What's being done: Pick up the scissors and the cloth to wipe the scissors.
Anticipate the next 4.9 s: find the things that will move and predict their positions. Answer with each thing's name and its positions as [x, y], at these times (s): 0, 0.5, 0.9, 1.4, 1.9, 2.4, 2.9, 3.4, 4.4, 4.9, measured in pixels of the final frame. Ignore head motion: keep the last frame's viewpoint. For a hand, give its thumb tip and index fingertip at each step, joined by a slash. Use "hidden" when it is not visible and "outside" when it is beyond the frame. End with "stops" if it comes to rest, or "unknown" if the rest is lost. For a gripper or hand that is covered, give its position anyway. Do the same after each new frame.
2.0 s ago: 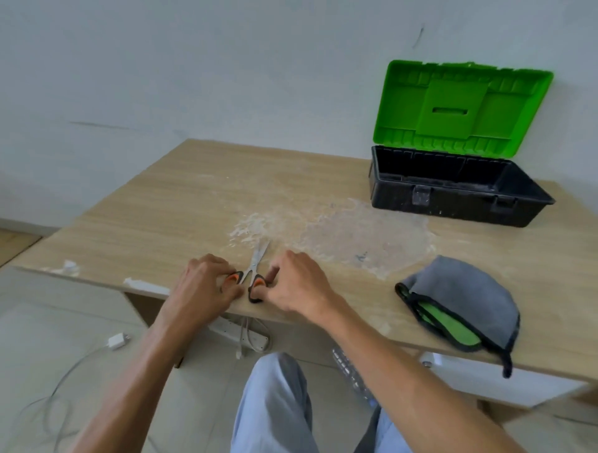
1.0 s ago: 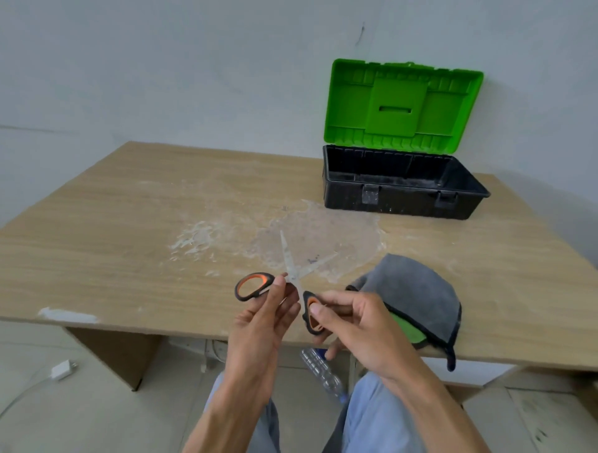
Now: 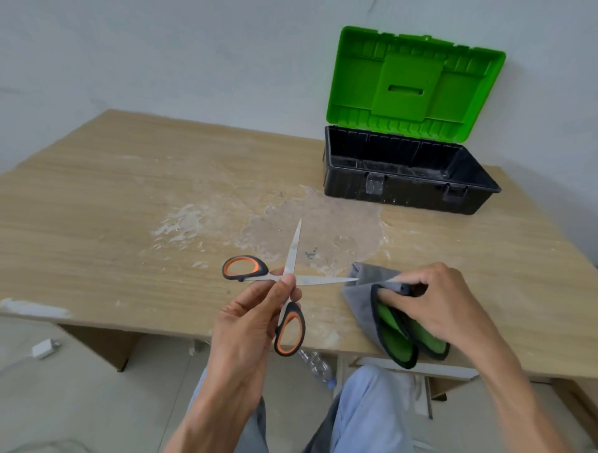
scissors with black and orange handles: [288, 278] [271, 282] [310, 278] [315, 268] [348, 281] [353, 274] [348, 273] [346, 282] [344, 285] [344, 290]
gray and green cloth: [391, 313] [384, 321] [403, 301] [358, 310] [388, 361] [410, 368] [388, 337] [392, 380] [388, 361] [373, 366]
left hand: [292, 283]/[298, 280] [274, 283]/[283, 284] [317, 273]/[316, 284] [319, 277]/[319, 283] [374, 303]/[351, 293] [360, 274]/[354, 284] [360, 275]/[348, 288] [353, 283]/[344, 293] [352, 281]/[342, 297] [353, 290]/[342, 309]
right hand: [371, 289]/[374, 293] [393, 269]/[374, 287] [441, 197]/[407, 227] [370, 285]/[363, 255] [378, 292]/[358, 306] [421, 291]/[407, 328] [405, 277]/[402, 329] [397, 306]/[386, 335] [394, 308]/[415, 353] [369, 307]/[372, 343]

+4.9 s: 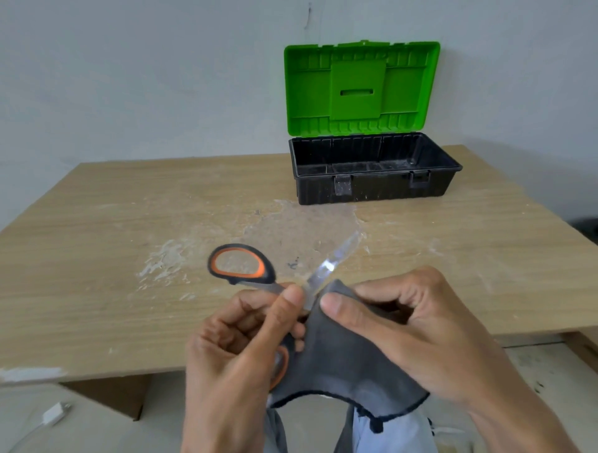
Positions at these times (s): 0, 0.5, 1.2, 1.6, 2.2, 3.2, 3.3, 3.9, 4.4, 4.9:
scissors with black and orange handles: [301, 294] [288, 292] [301, 296] [282, 296] [289, 294] [304, 296] [288, 295] [292, 290] [288, 283] [250, 277]
gray and green cloth: [348, 360] [364, 360] [357, 342] [336, 341] [345, 355] [346, 359] [341, 367] [356, 361] [344, 350] [349, 338]
left hand: [307, 293]/[304, 312] [294, 287]/[291, 306] [305, 295]/[304, 313] [282, 285]/[284, 302] [291, 287]/[292, 304] [326, 298]/[302, 313] [294, 294]/[289, 308] [310, 310]/[305, 297] [294, 290]/[306, 293] [251, 281]/[265, 280]
right hand: [325, 305]/[348, 338] [345, 305]/[367, 338] [338, 271]/[361, 324] [326, 296]/[314, 289] [335, 302]/[365, 340] [330, 307]/[339, 333] [325, 304]/[336, 337] [332, 287]/[360, 323] [327, 288]/[382, 332] [373, 278]/[349, 293]

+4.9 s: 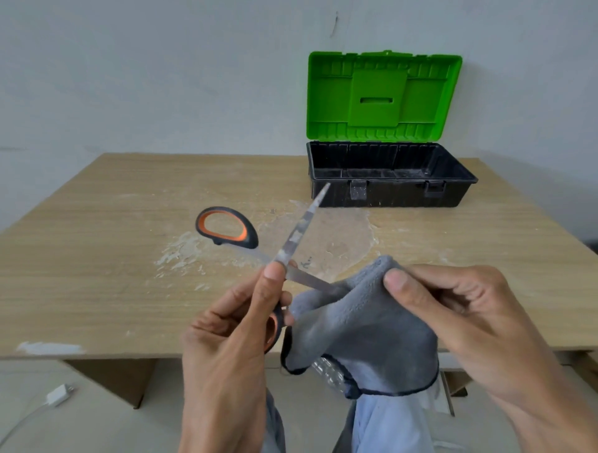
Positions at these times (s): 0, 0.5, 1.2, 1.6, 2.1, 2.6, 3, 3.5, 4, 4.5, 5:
scissors with black and orange handles: [278, 267] [311, 284] [272, 267] [298, 283] [297, 285] [288, 295] [310, 288] [309, 283] [312, 287] [332, 300] [342, 307]
gray and green cloth: [369, 332] [355, 369] [401, 328] [403, 307] [401, 296] [377, 305] [369, 321] [369, 329] [381, 341] [384, 346] [380, 348]
left hand: [280, 270]/[291, 271] [315, 289]/[318, 287] [274, 269]/[278, 262] [305, 292]/[304, 279] [308, 291]/[309, 282] [298, 298]/[301, 295] [320, 293]/[323, 289] [316, 289]/[320, 282] [331, 314]/[328, 284] [348, 325]/[353, 309] [361, 337]/[350, 316]
right hand: [396, 275]/[369, 290] [339, 303]/[357, 335] [438, 285]/[412, 271] [430, 263]/[408, 246] [421, 251]/[391, 241] [396, 267]/[368, 270] [371, 272]/[341, 267] [353, 286]/[337, 292] [359, 269]/[359, 296] [356, 287]/[348, 309] [350, 300]/[351, 320]

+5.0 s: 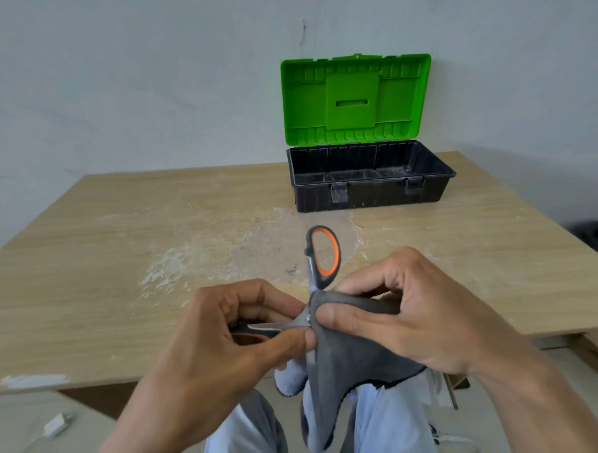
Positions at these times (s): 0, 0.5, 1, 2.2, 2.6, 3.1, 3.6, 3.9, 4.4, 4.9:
scissors with black and orange handles: [309, 318] [304, 325] [286, 327] [277, 308] [268, 315] [269, 320] [289, 309] [291, 309] [291, 311] [291, 325]
gray and green cloth: [350, 355] [361, 361] [367, 369] [359, 357] [367, 359] [384, 378] [386, 363] [396, 341] [380, 353] [383, 371]
left hand: [328, 346]/[318, 326] [318, 349]/[311, 332] [303, 352]/[297, 336] [296, 336]/[281, 319] [280, 354]/[270, 330] [280, 363]/[268, 338] [300, 345]/[287, 326] [305, 352]/[287, 327] [310, 333]/[299, 324] [310, 352]/[299, 341]
right hand: [319, 308]/[323, 329] [326, 312]/[336, 332] [341, 311]/[353, 337] [337, 269]/[342, 310] [371, 274]/[354, 307] [388, 285]/[368, 310] [374, 285]/[375, 321] [402, 261]/[382, 285] [357, 294]/[358, 317] [364, 297]/[369, 330]

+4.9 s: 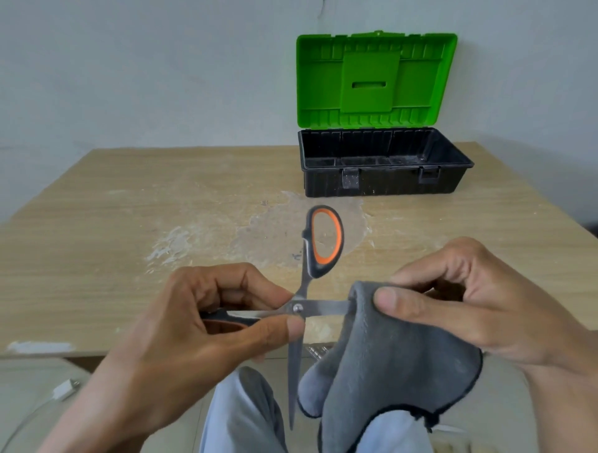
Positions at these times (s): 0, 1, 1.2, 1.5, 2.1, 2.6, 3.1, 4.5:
scissors with black and orange handles: [298, 307] [308, 311] [283, 306] [287, 304] [266, 297] [292, 306] [244, 252] [251, 232]
gray and green cloth: [391, 360] [360, 360] [392, 354] [396, 362] [411, 339] [384, 355] [408, 343] [377, 336]
left hand: [317, 335]/[305, 323] [332, 331]/[316, 328] [294, 335]/[280, 318] [301, 345]/[285, 323] [275, 328]/[260, 310] [314, 335]/[296, 328] [258, 270]/[243, 263] [260, 243]/[249, 236]
right hand: [375, 283]/[377, 317] [341, 303]/[336, 319] [378, 281]/[366, 295] [406, 286]/[372, 294] [421, 286]/[398, 285] [384, 292]/[367, 309] [435, 276]/[400, 278] [370, 276]/[361, 297]

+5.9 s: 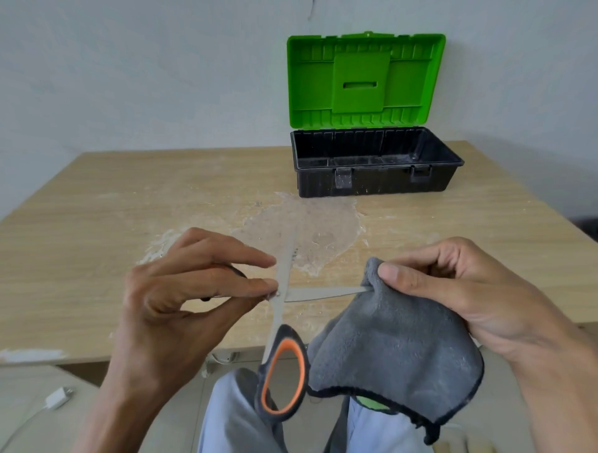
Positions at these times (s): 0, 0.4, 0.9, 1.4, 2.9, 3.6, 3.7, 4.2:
scissors with black and orange handles: [278, 294] [284, 292] [288, 283] [288, 271] [265, 261] [274, 272] [279, 271] [260, 274]
gray and green cloth: [400, 347] [407, 351] [388, 330] [378, 323] [376, 313] [367, 295] [349, 302] [326, 311]
left hand: [273, 284]/[272, 289] [280, 279]/[282, 275] [271, 290]/[252, 218] [282, 275]/[290, 261] [267, 261]/[267, 254] [278, 273]/[280, 265] [284, 272]/[286, 269] [263, 273]/[264, 270]
right hand: [389, 270]/[364, 282] [388, 285]/[364, 287] [381, 276]/[369, 273] [372, 270]/[368, 264] [401, 261]/[375, 243] [376, 245]/[360, 232] [346, 269]/[327, 257] [325, 278]/[315, 261]

